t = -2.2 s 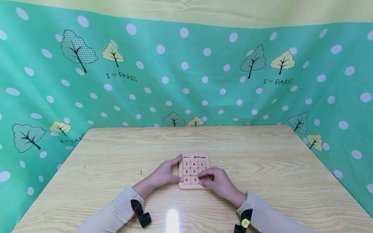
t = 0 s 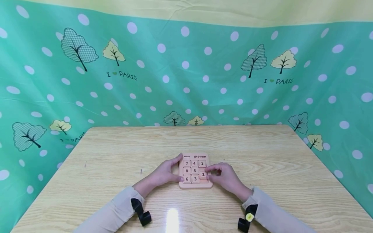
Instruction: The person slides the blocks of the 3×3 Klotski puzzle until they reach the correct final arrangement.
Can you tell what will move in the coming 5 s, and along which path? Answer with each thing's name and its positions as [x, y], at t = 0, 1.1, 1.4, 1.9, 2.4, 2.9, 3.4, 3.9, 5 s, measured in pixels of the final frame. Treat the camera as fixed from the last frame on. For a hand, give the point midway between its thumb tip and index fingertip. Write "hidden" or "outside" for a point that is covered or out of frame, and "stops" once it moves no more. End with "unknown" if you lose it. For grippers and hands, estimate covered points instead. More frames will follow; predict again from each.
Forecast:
wooden number 1 tile: [202, 163] [202, 163] [202, 163] [202, 163] [202, 164] [202, 164] [203, 166] [203, 170] [202, 171]
right hand: [204, 176] [204, 179] [203, 173] [203, 167] [202, 165] [202, 165] [202, 168] [203, 171] [194, 165]

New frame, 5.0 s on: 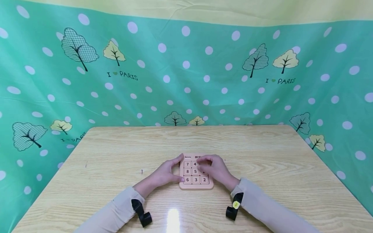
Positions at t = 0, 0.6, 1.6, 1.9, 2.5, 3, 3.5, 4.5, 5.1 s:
right hand: [194, 165] [188, 166] [190, 166] [194, 165] [197, 165] [189, 164] [183, 165] [182, 165] [188, 165]

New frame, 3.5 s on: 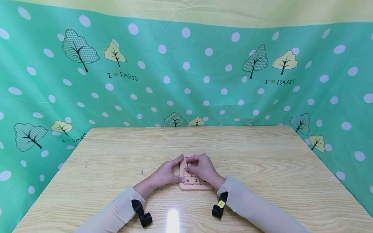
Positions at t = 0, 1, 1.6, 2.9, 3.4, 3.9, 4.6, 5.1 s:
wooden number 7 tile: [188, 164] [189, 164] [195, 164] hidden hidden [195, 165] stops
right hand: [183, 166] [182, 165] [188, 165] [187, 173] [187, 172] [187, 168] [187, 166] [189, 168]

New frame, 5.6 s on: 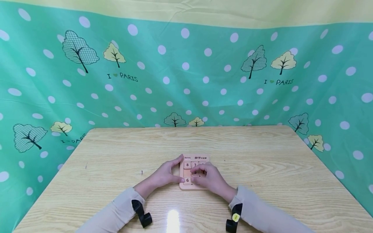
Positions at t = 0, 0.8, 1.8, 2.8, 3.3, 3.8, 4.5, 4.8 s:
wooden number 6 tile: [188, 181] [188, 181] [188, 178] [188, 173] stops
right hand: [189, 177] [188, 180] [187, 181] [187, 173] [187, 174] [193, 179] [197, 182] [196, 182]

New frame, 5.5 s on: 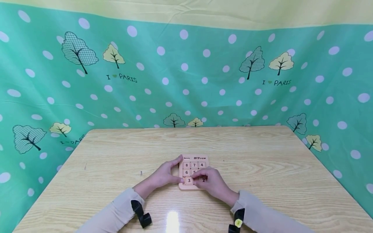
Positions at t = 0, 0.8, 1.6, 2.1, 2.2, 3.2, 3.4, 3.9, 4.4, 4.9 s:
wooden number 2 tile: [203, 181] [203, 181] [203, 180] [202, 180] [202, 180] [195, 180] stops
right hand: [190, 182] [191, 182] [205, 181] [203, 182] [203, 182] [196, 183] [198, 179] [201, 174] [202, 174] [203, 180]

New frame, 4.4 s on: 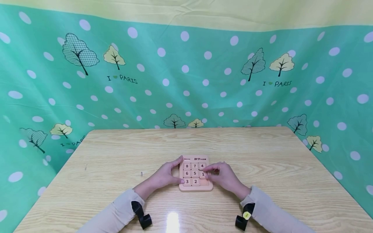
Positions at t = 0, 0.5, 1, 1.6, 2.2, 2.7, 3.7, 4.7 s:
wooden number 4 tile: [202, 166] [202, 166] [202, 166] [202, 166] [203, 166] [203, 170] [204, 174] hidden
right hand: [203, 176] [204, 182] [202, 180] [201, 169] [202, 169] [202, 172] [200, 169] [190, 167]

